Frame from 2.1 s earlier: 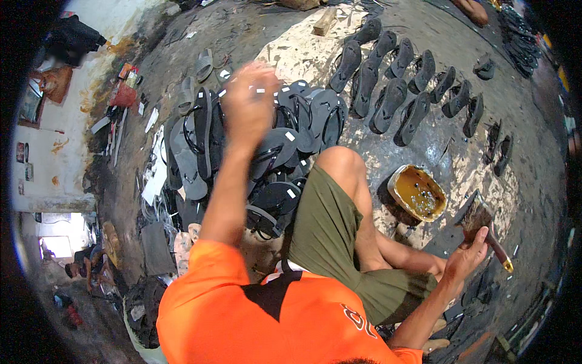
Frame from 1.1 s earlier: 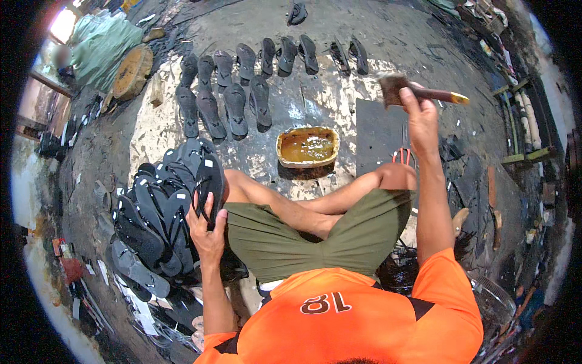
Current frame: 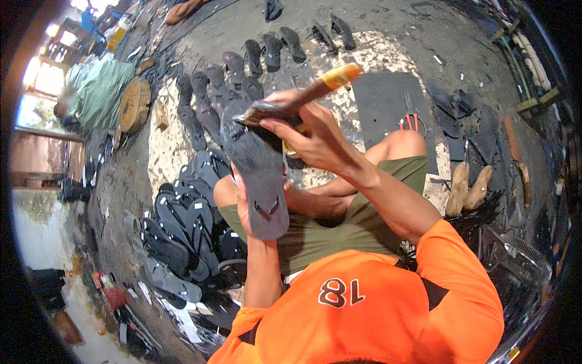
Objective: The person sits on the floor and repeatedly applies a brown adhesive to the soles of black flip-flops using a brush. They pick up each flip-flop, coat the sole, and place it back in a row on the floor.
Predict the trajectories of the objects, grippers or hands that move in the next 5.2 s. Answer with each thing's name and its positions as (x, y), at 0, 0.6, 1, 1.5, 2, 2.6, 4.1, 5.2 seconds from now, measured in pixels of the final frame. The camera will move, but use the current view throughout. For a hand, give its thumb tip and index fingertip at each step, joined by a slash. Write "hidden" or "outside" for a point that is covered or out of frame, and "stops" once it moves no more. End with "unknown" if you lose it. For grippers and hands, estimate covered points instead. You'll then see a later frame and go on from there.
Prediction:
wooden-handled glue brush: (298, 98) (283, 110) (354, 117) (434, 114) (373, 90) (330, 104) (296, 186) (421, 120)
black flip-flop: (256, 168) (270, 151) (219, 111) (285, 94) (280, 90) stops
black flip-flop: hidden hidden hidden hidden hidden (223, 204) (223, 156) (294, 80)
left hand: (235, 182)/(246, 158) (247, 151)/(260, 131) (211, 111)/(226, 104) (267, 93)/(268, 99) (155, 196)/(149, 201) (223, 219)/(209, 206) (206, 166)/(224, 143) (282, 80)/(285, 83)
right hand: (274, 131)/(276, 107) (267, 142)/(263, 122) (325, 134)/(326, 119) (408, 111)/(413, 102) (356, 93)/(355, 91) (328, 116)/(326, 108) (277, 205)/(272, 187) (396, 119)/(403, 109)

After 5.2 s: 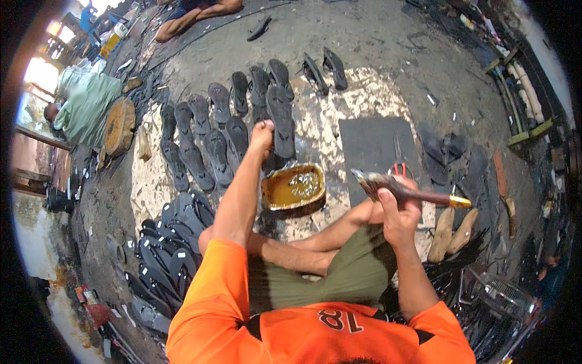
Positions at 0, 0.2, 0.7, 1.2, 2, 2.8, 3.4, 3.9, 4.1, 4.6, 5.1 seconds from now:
wooden-handled glue brush: (409, 193) (430, 188) (378, 155) (297, 173) (269, 227) (281, 218) (278, 216) (299, 225) (352, 224) (458, 193) (403, 159)
black flip-flop: (280, 121) (292, 124) stops
black flip-flop: hidden hidden hidden (156, 274) (236, 242) (227, 216) (243, 202) (259, 185) (236, 164) (317, 115) (314, 110)
left hand: (268, 121)/(271, 123) (284, 120)/(286, 124) (153, 240)/(149, 236) (155, 285)/(150, 277) (218, 246)/(220, 219) (208, 231)/(202, 205) (226, 208)/(227, 179) (239, 186)/(253, 162) (216, 165)/(235, 153) (306, 111)/(307, 116) (259, 158)/(264, 154)
right hand: (383, 192)/(392, 179) (404, 187)/(413, 173) (362, 157)/(367, 144) (294, 178)/(298, 170) (247, 240)/(247, 215) (264, 240)/(262, 218) (259, 235)/(254, 220) (273, 232)/(264, 221) (319, 240)/(326, 214) (441, 190)/(448, 177) (392, 158)/(391, 169)

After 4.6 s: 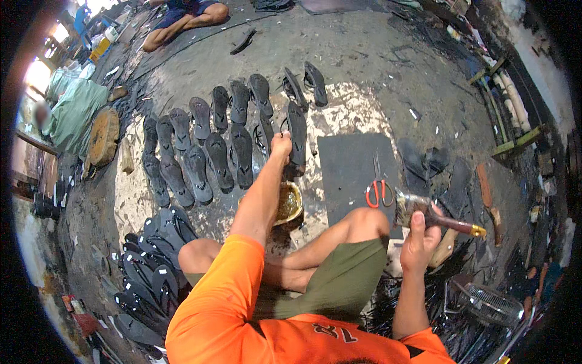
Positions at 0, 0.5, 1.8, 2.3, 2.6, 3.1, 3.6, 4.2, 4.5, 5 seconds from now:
wooden-handled glue brush: (436, 217) (379, 184) (292, 178) (269, 180) (269, 199) (270, 293) (274, 278) (452, 225) (435, 199) (349, 180)
black flip-flop: hidden hidden (198, 268) (224, 272) (222, 277) (197, 247) (227, 218) (323, 136) stops
left hand: (285, 130)/(287, 135) (233, 184)/(239, 179) (178, 275)/(184, 251) (205, 280)/(211, 255) (193, 280)/(212, 260) (173, 243)/(189, 224) (198, 212)/(221, 201) (321, 125)/(321, 127) (313, 133)/(317, 141) (174, 294)/(160, 293)
right hand: (418, 214)/(426, 200) (367, 183)/(367, 193) (268, 189)/(272, 182) (237, 215)/(241, 201) (239, 223)/(240, 201) (245, 308)/(239, 292) (256, 288)/(251, 275) (435, 219)/(441, 209) (425, 198)/(426, 190) (330, 184)/(334, 177)

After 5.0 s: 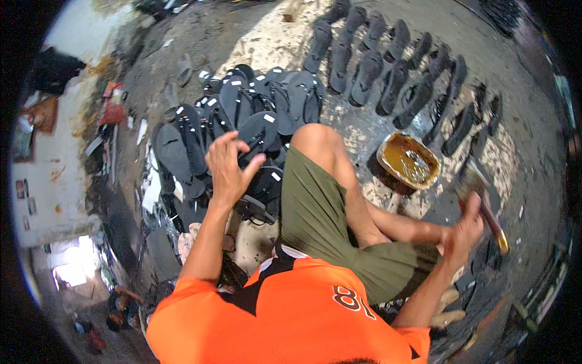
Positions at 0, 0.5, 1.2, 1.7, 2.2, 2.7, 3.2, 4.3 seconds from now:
wooden-handled glue brush: (482, 205) (426, 156) (458, 154) (468, 167) (425, 206) (460, 151) (498, 302) (490, 203)
black flip-flop: (255, 136) (250, 132) (358, 159) (369, 179) (382, 144) (412, 160) (477, 142) (489, 162)
left hand: (259, 153)/(245, 140) (242, 154)/(241, 145) (329, 146)/(351, 128) (342, 174)/(361, 153) (347, 138)/(366, 114) (390, 136)/(417, 132) (468, 133)/(467, 138) (254, 110)/(240, 106)
right hand: (474, 194)/(472, 191) (418, 156)/(422, 150) (436, 151)/(448, 140) (443, 159)/(452, 145) (394, 202)/(413, 187) (421, 166)/(437, 151) (498, 288)/(505, 285) (480, 194)/(478, 186)

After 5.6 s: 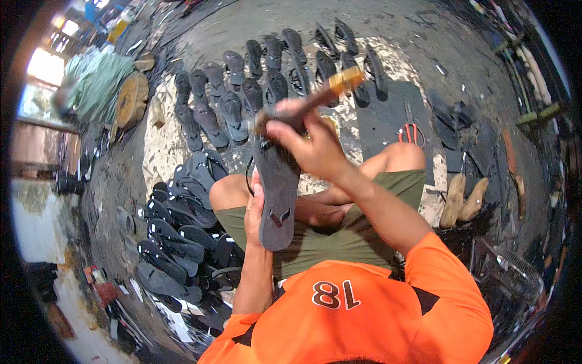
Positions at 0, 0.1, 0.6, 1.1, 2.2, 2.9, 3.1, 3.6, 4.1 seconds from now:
wooden-handled glue brush: (305, 105) (312, 78) (308, 126) (297, 113) (432, 124) (430, 129) (430, 127) (426, 70) (309, 128)
black flip-flop: (276, 187) (275, 179) (250, 163) (280, 144) (368, 45) (366, 33) stops
black flip-flop: hidden hidden hidden hidden hidden hidden hidden (152, 279) (173, 231)
left hand: (252, 186)/(260, 164) (253, 190)/(261, 167) (227, 175)/(230, 148) (251, 141)/(271, 119) (363, 61)/(360, 62) (371, 33)/(367, 35) (326, 53)/(326, 62) (159, 258)/(154, 266) (176, 250)/(169, 243)
right hand: (277, 131)/(281, 116) (284, 107)/(291, 93) (275, 158)/(277, 135) (279, 147)/(279, 129) (423, 118)/(421, 122) (420, 123)/(423, 124) (426, 121)/(424, 125) (411, 65)/(405, 65) (310, 135)/(309, 127)

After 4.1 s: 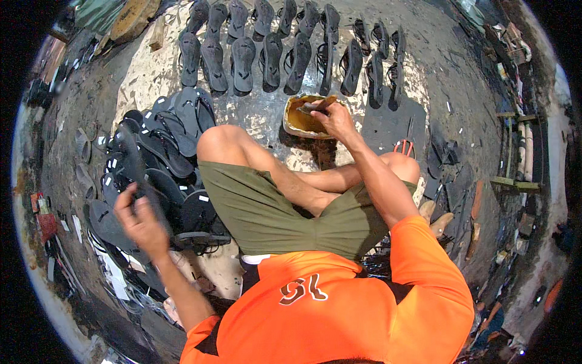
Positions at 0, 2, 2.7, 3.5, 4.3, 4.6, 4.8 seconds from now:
wooden-handled glue brush: (316, 106) (320, 166) (424, 130) (452, 164) (375, 97) (315, 104) (337, 99)
black flip-flop: (141, 177) (284, 112) (272, 127) (198, 17) stops
black flip-flop: hidden hidden hidden hidden hidden (85, 239) (156, 193)
left hand: (139, 201)/(132, 191) (252, 112)/(269, 93) (255, 122)/(272, 120) (196, 31)/(195, 30) (107, 261)/(109, 265) (98, 248)/(93, 246) (171, 214)/(148, 193)
right hand: (315, 114)/(317, 105) (297, 176)/(299, 158) (401, 124)/(406, 112) (437, 155)/(435, 158) (353, 99)/(351, 98) (313, 115)/(315, 106) (327, 108)/(327, 98)

